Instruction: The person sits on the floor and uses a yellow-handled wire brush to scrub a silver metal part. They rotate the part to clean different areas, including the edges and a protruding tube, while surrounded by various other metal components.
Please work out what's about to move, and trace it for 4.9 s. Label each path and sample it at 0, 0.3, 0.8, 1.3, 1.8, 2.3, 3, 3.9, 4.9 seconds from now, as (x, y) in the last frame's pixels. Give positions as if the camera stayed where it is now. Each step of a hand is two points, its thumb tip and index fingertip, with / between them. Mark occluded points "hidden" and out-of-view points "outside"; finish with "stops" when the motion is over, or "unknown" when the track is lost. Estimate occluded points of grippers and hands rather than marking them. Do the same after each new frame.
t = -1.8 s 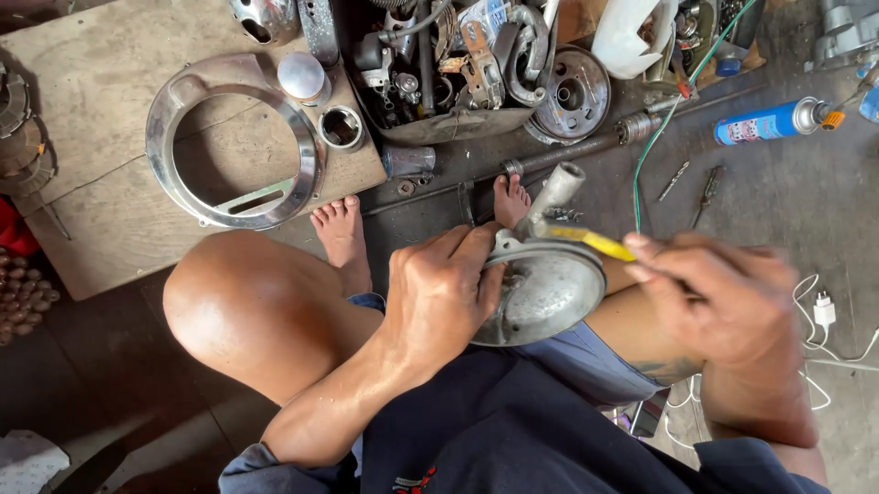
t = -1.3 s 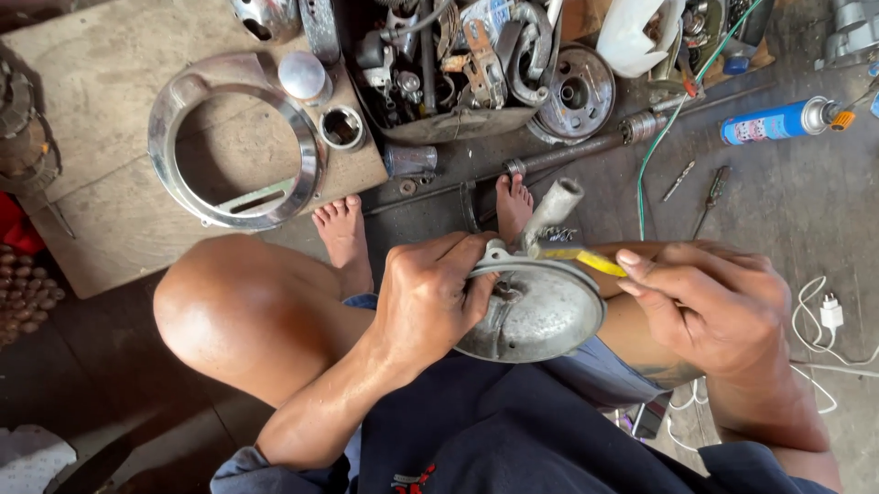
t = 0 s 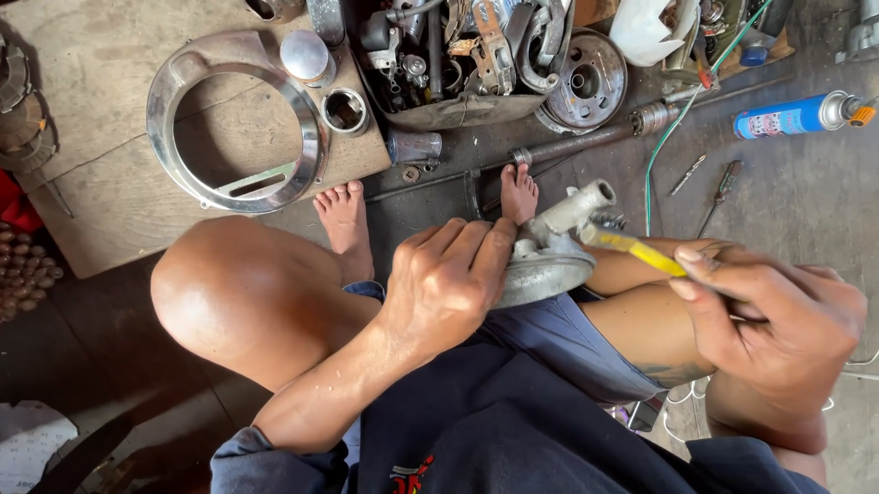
yellow-handled wire brush: (657, 258) (617, 249) (586, 246) (585, 248) (605, 260) (650, 272) (591, 247) (608, 197) (579, 193)
silver metal cover with protruding tube: (536, 263) (518, 242) (500, 248) (510, 260) (517, 270) (510, 261) (507, 250) (581, 252) (498, 193)
left hand: (491, 229)/(504, 227) (495, 220)/(491, 218) (453, 220)/(471, 210) (464, 232)/(485, 220) (461, 249)/(489, 228) (480, 219)/(477, 224) (464, 228)/(488, 207) (526, 211)/(531, 234) (431, 178)/(453, 150)
right hand: (686, 268)/(701, 276) (651, 264)/(645, 253) (606, 260)/(613, 264) (614, 259)/(614, 264) (634, 259)/(632, 270) (673, 279)/(687, 276) (618, 268)/(619, 265) (639, 226)/(650, 234) (632, 214)/(612, 207)

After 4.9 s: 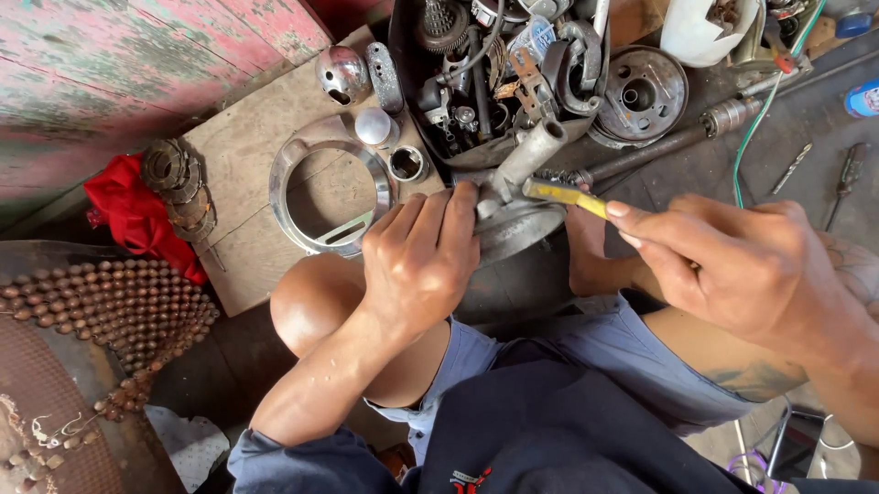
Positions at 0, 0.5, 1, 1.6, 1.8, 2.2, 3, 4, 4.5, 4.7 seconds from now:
yellow-handled wire brush: (596, 206) (600, 218) (595, 201) (582, 202) (624, 178) (595, 209) (582, 196) (627, 156) (614, 193) (701, 131)
silver metal cover with protruding tube: (505, 215) (509, 209) (506, 203) (502, 202) (486, 197) (508, 205) (539, 220) (567, 245) (566, 258) (587, 248)
left hand: (448, 211)/(464, 186) (482, 204)/(482, 196) (469, 189)/(475, 180) (468, 190)/(471, 183) (443, 182)/(444, 178) (471, 197)/(473, 188) (496, 206)/(502, 201) (607, 317)/(551, 156) (590, 293)/(587, 197) (606, 354)/(572, 162)
right hand: (655, 219)/(628, 215) (657, 249)/(636, 237) (652, 236)/(623, 215) (645, 233)/(613, 214) (676, 212)/(651, 200) (647, 235)/(635, 226) (624, 221)/(607, 195) (614, 210)/(636, 197) (603, 239)/(610, 200) (678, 190)/(641, 158)

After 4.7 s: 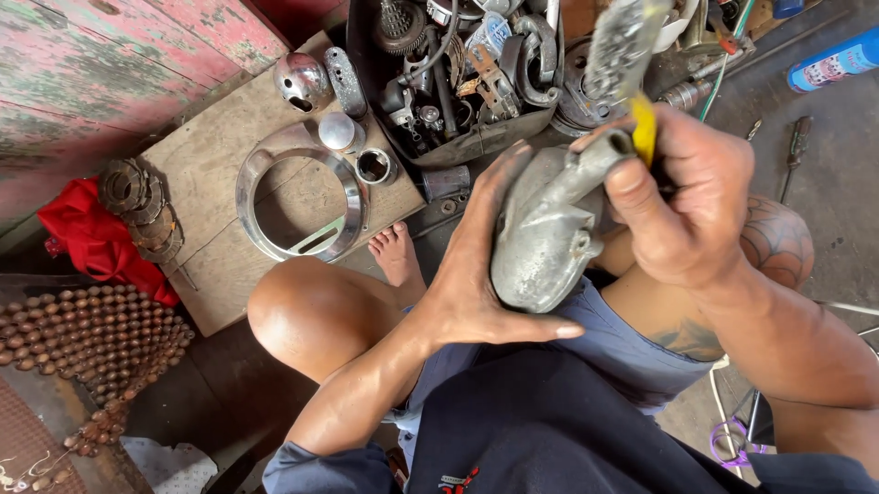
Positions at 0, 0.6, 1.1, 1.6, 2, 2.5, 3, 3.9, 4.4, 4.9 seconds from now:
yellow-handled wire brush: (640, 113) (638, 157) (575, 238) (623, 220) (616, 216) (617, 222) (636, 207) (606, 217) (617, 211) (615, 207)
silver metal cover with protruding tube: (545, 233) (529, 242) (523, 278) (504, 263) (499, 244) (505, 259) (500, 250) (498, 242) (504, 245) (512, 243)
left hand: (572, 335)/(525, 150) (542, 328)/(516, 168) (533, 347)/(518, 198) (521, 345)/(490, 195) (524, 324)/(473, 175) (524, 337)/(488, 190) (524, 321)/(481, 190) (530, 319)/(463, 178) (531, 323)/(485, 181) (540, 319)/(491, 180)
right hand: (622, 170)/(590, 143) (651, 202)/(642, 154) (614, 230)/(587, 228) (656, 223)/(646, 209) (647, 216)/(641, 209) (649, 209)/(636, 211) (668, 204)/(675, 202) (627, 235)/(630, 220) (643, 219)/(645, 210) (635, 224)/(637, 212)

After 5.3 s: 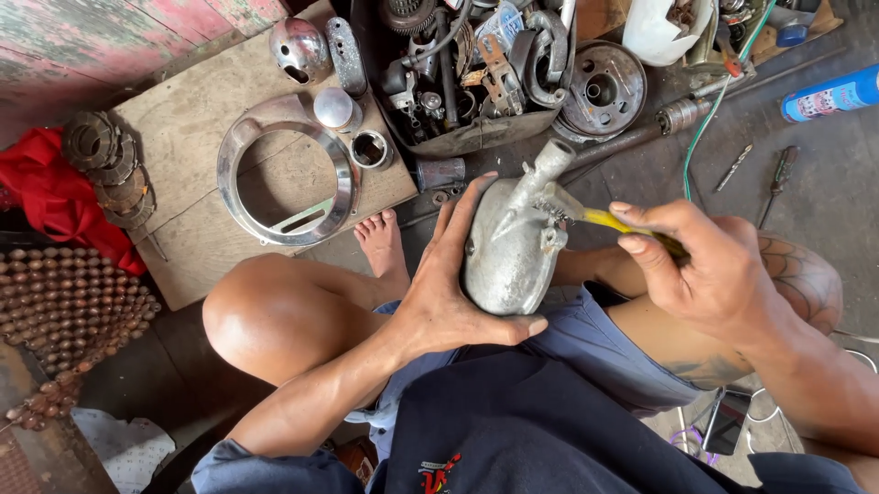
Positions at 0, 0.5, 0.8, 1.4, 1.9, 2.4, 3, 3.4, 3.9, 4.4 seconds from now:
yellow-handled wire brush: (607, 220) (606, 225) (713, 224) (623, 245) (640, 247) (633, 230) (595, 224) (564, 262) (640, 225) (647, 251)
silver metal cover with protruding tube: (512, 244) (513, 250) (506, 244) (515, 276) (516, 286) (510, 253) (474, 214) (458, 194) (496, 230) (514, 283)
left hand: (533, 327)/(495, 175) (529, 331)/(495, 181) (532, 328)/(495, 177) (522, 358)/(513, 199) (508, 373)/(530, 212) (531, 338)/(493, 177) (521, 282)/(436, 160) (513, 267)/(427, 148) (500, 319)/(481, 164) (508, 374)/(536, 198)
right hand: (628, 239)/(635, 225) (636, 233)/(639, 233) (713, 236)/(730, 213) (663, 248)/(654, 241) (670, 248)/(664, 233) (667, 248)/(666, 238) (620, 254)/(596, 245) (588, 265)/(567, 262) (671, 253)/(674, 217) (682, 258)/(675, 236)

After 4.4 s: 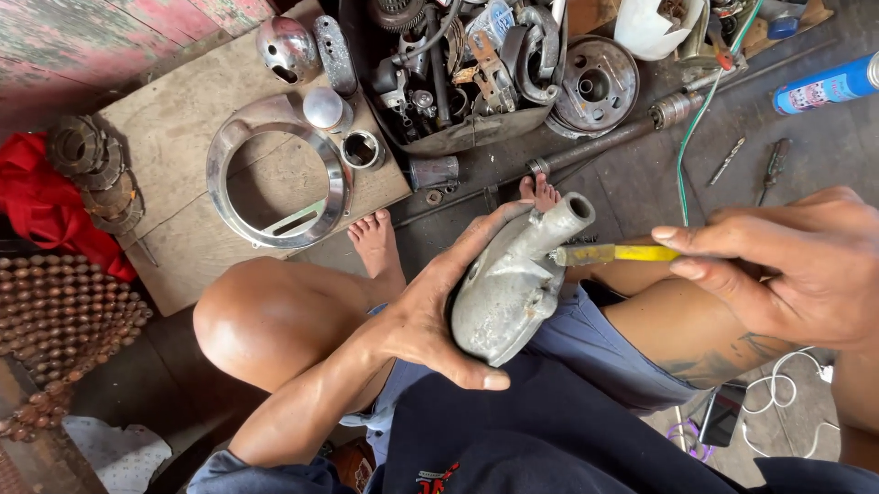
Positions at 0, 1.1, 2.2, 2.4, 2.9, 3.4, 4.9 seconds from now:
yellow-handled wire brush: (643, 252) (650, 266) (643, 286) (695, 277) (628, 220) (628, 225) (571, 238)
silver metal cover with protruding tube: (508, 290) (521, 315) (529, 313) (521, 306) (496, 280) (440, 267) (487, 289)
left hand: (503, 382)/(529, 202) (461, 388)/(558, 285) (517, 397)/(544, 244) (503, 397)/(538, 238) (477, 369)/(509, 214) (384, 372)/(462, 219) (453, 371)/(504, 240)
right hand: (678, 260)/(670, 237) (668, 261)/(670, 246) (681, 293)/(674, 274) (728, 292)/(706, 255) (658, 234)/(643, 213) (670, 226)/(651, 201) (604, 251)/(600, 225)

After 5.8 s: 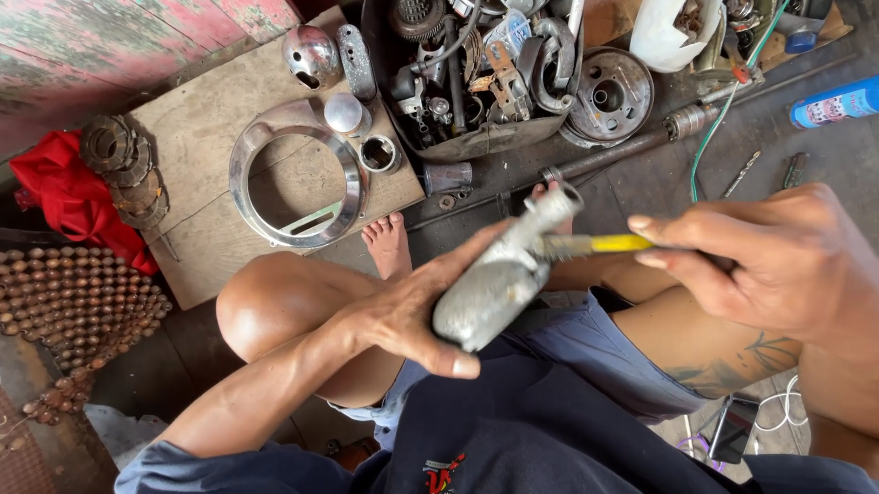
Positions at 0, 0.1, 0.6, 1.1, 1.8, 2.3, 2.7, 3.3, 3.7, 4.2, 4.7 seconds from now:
yellow-handled wire brush: (621, 243) (606, 230) (703, 182) (580, 232) (584, 226) (601, 202) (590, 224) (614, 196) (589, 179) (585, 177) (589, 196)
silver metal cover with protruding tube: (493, 288) (489, 269) (501, 274) (509, 268) (507, 266) (506, 262) (500, 279) (504, 272) (509, 240) (505, 242) (526, 258)
left hand: (473, 370)/(515, 220) (476, 349)/(497, 206) (509, 349)/(503, 205) (524, 336)/(495, 205) (519, 331)/(500, 202) (517, 332)/(503, 205) (486, 342)/(531, 235) (488, 336)/(531, 239) (533, 301)/(482, 196) (530, 307)/(476, 203) (546, 334)/(508, 203)
right hand: (648, 249)/(655, 235) (634, 240)/(634, 225) (682, 201)/(716, 183) (603, 238)/(625, 220) (618, 220)/(637, 224) (621, 216)/(640, 216) (603, 234)/(632, 243) (614, 224)/(630, 229) (603, 207)/(619, 204) (596, 216)/(606, 211) (612, 218)/(627, 211)

